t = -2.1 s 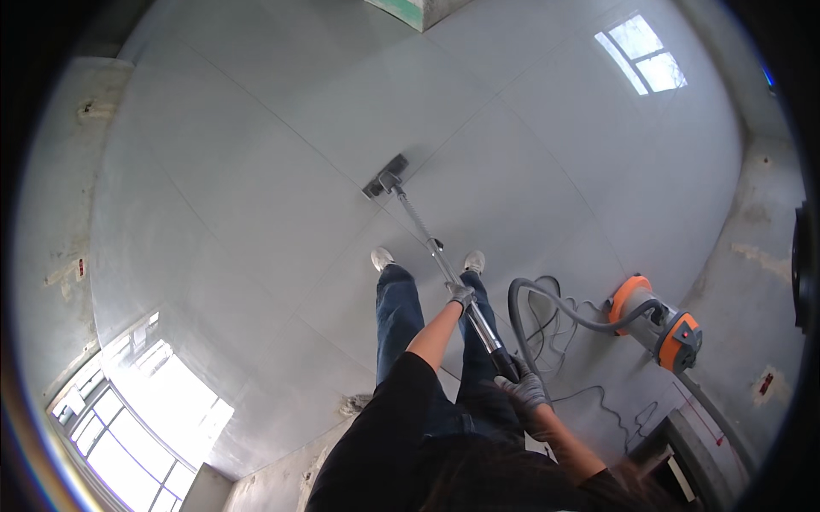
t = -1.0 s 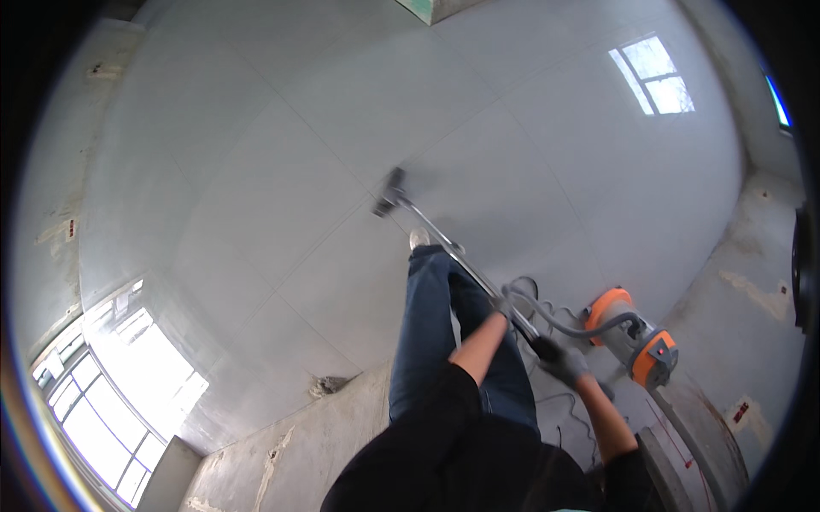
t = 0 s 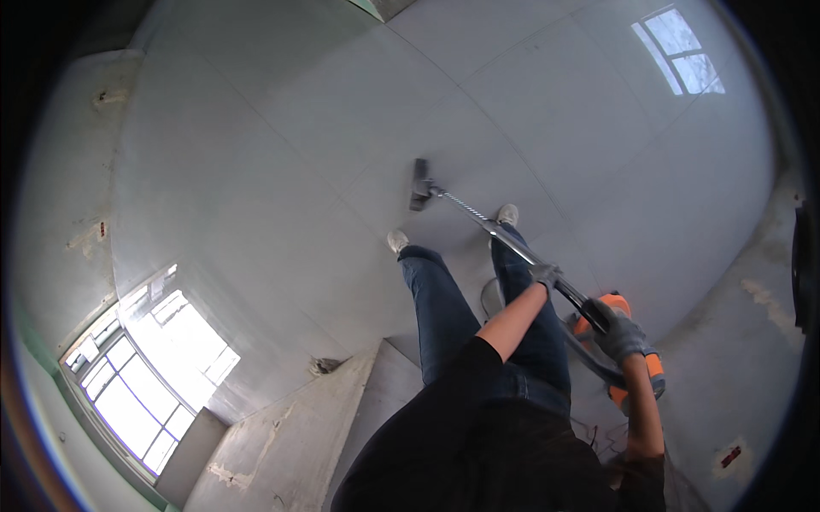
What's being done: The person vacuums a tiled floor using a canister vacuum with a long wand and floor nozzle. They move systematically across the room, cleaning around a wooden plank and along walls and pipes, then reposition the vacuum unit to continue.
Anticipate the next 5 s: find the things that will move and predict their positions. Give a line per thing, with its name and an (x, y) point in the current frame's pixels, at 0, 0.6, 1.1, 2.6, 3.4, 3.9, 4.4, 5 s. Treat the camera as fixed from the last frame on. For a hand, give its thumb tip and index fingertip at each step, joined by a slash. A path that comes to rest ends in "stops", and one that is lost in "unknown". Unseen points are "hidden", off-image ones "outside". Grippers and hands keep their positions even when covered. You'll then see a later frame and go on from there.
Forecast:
metal vacuum wand with floor nozzle and hose: (512, 243) (457, 209) (516, 260) (533, 125) (526, 100) (526, 95) (505, 99) (480, 98)
left hand: (553, 260)/(551, 262) (481, 230)/(476, 232) (546, 324)/(516, 305) (467, 182)/(459, 175) (317, 280)/(317, 280) (311, 159)/(313, 157) (247, 192)/(250, 194) (233, 120)/(235, 122)
right hand: (591, 330)/(595, 296) (507, 303)/(518, 271) (550, 389)/(563, 370) (560, 207)/(566, 195) (580, 190)/(589, 189) (581, 192)/(593, 194) (553, 204)/(575, 208) (502, 217)/(531, 225)

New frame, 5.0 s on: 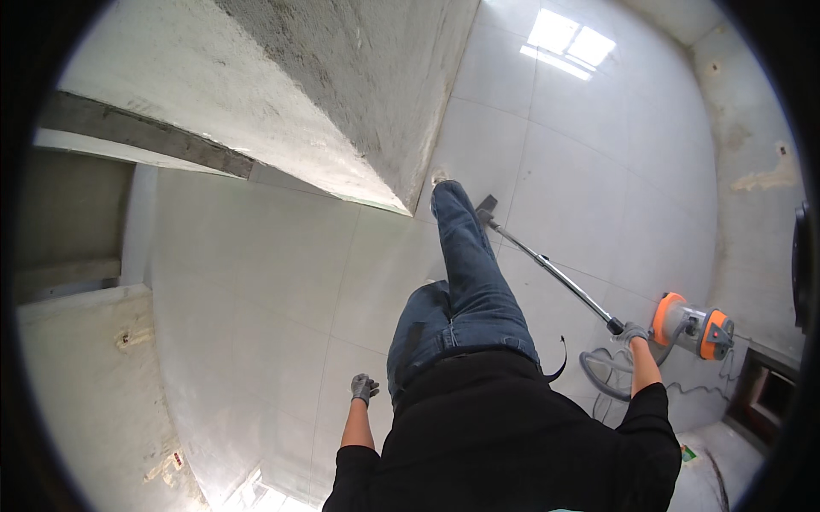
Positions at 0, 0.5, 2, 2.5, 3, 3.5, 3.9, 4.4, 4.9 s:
metal vacuum wand with floor nozzle and hose: (555, 271) (553, 272) (544, 249) (530, 258) (504, 181) (515, 287) (549, 193) (516, 286) (520, 266)
left hand: (367, 372)/(367, 372) (419, 299)/(419, 296) (542, 272)/(521, 265) (527, 299)/(501, 283) (490, 205)/(480, 188) (507, 332)/(491, 308) (529, 217)/(524, 204) (513, 299)/(509, 301) (520, 289)/(519, 298)
right hand: (614, 342)/(626, 332) (608, 348)/(617, 334) (608, 309)/(593, 316) (592, 322)/(573, 332) (498, 244)/(494, 251) (512, 382)/(508, 384) (535, 243)/(546, 241) (504, 376)/(499, 373) (518, 288)/(524, 292)

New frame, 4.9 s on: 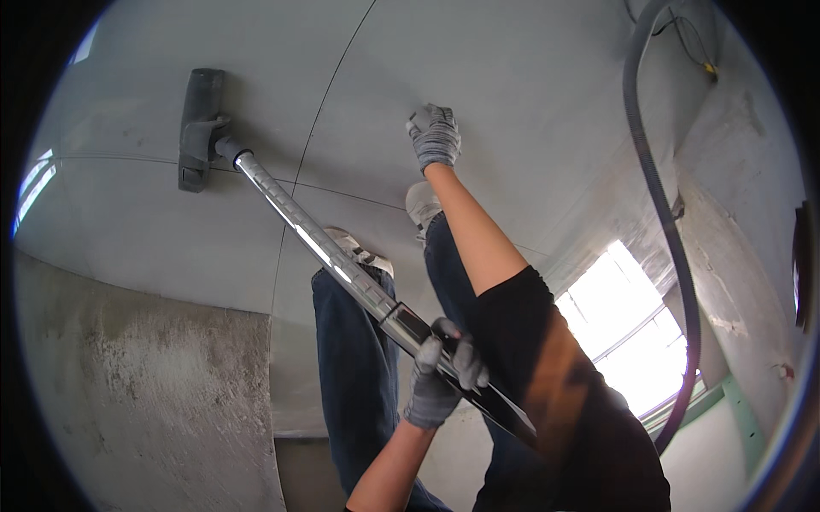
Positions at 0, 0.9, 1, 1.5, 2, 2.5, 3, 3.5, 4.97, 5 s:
metal vacuum wand with floor nozzle and hose: (346, 270) (346, 274) (346, 274) (343, 275) (342, 275) (344, 272) (341, 270) (343, 270) (402, 251) (416, 255)
left hand: (427, 343)/(454, 333) (428, 347)/(457, 335) (432, 348)/(459, 334) (431, 350)/(458, 338) (432, 348)/(458, 336) (436, 349)/(459, 337) (436, 351)/(459, 339) (438, 351)/(460, 337) (467, 285)/(476, 302) (467, 284)/(473, 299)
right hand: (412, 125)/(429, 108) (410, 123)/(418, 118) (411, 122)/(419, 117) (413, 125)/(421, 121) (410, 125)/(424, 124) (413, 127)/(424, 124) (415, 131)/(424, 127) (409, 128)/(416, 123) (579, 430)/(583, 431) (580, 427)/(581, 431)

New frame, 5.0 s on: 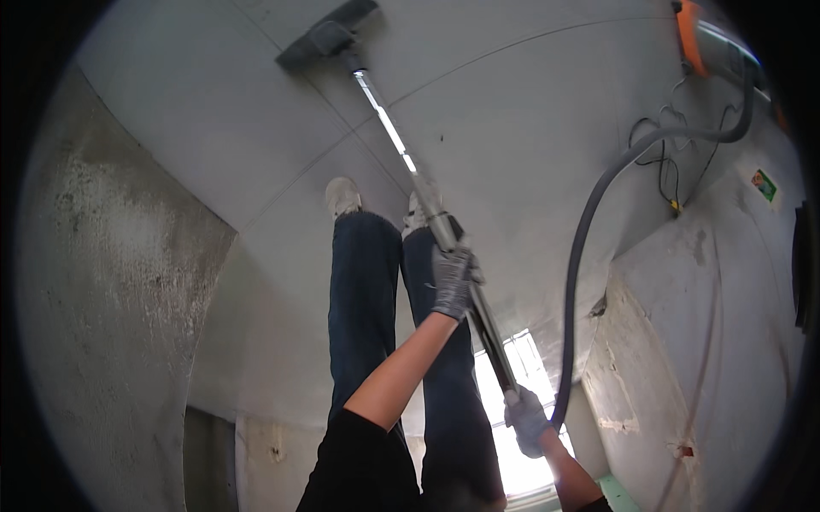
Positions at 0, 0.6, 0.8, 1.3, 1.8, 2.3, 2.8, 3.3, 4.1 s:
metal vacuum wand with floor nozzle and hose: (433, 211) (457, 218) (500, 262) (485, 287) (447, 241) (458, 286) (481, 296) (414, 199) (351, 203)
left hand: (468, 236)/(464, 251) (494, 252)/(482, 253) (533, 306)/(520, 306) (506, 304)/(490, 305) (471, 253)/(462, 256) (481, 295)/(472, 302) (505, 331)/(504, 341) (427, 218)/(441, 228) (367, 227)/(388, 221)
right hand: (509, 393)/(506, 404) (509, 408)/(509, 419) (526, 459)/(526, 461) (518, 466)/(515, 483) (486, 445)/(492, 451) (490, 463)/(495, 472) (510, 470)/(512, 471) (487, 370)/(495, 374) (437, 373)/(447, 385)

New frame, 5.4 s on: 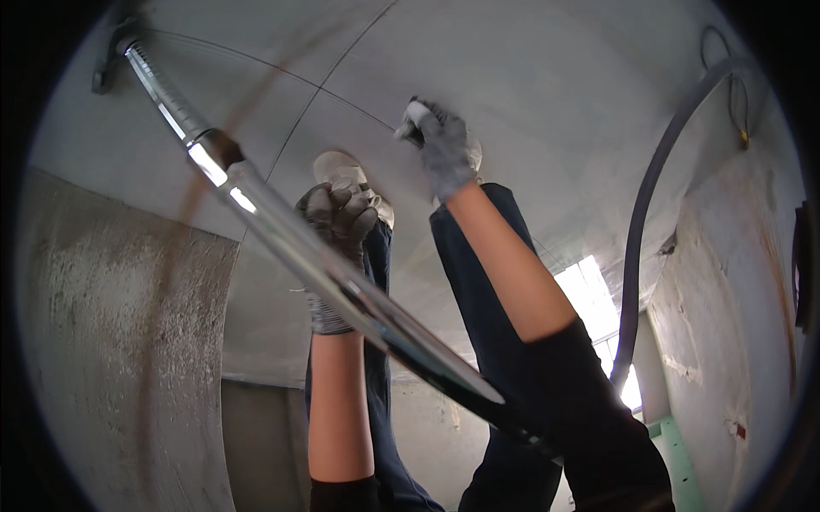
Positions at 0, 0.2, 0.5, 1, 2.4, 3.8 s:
metal vacuum wand with floor nozzle and hose: (263, 211) (266, 203) (188, 203) (172, 224) hidden hidden
left hand: (298, 202)/(329, 183) (235, 250)/(247, 222) (272, 273)/(287, 239) (255, 264)/(280, 247) unknown
right hand: (414, 109)/(405, 113) (359, 205)/(346, 206) (313, 261)/(309, 245) (303, 273)/(316, 249) unknown

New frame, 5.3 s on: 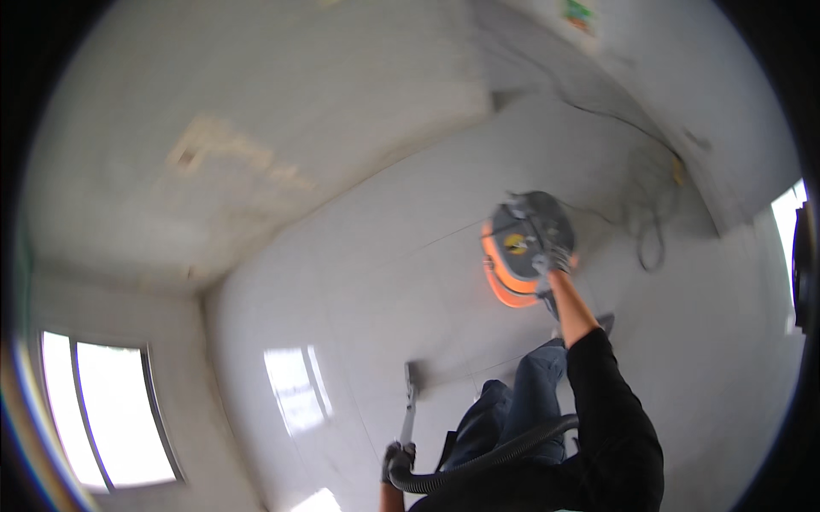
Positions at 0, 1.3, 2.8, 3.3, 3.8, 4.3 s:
metal vacuum wand with floor nozzle and hose: (409, 422) outside outside outside outside outside
orange and grey vacuum canister: (527, 247) (561, 232) (445, 352) (442, 365) outside outside
left hand: (410, 446)/(407, 450) outside outside outside outside outside
right hand: (552, 235)/(551, 241) (591, 197)/(558, 163) (448, 322)/(423, 272) (447, 318)/(432, 284) outside outside

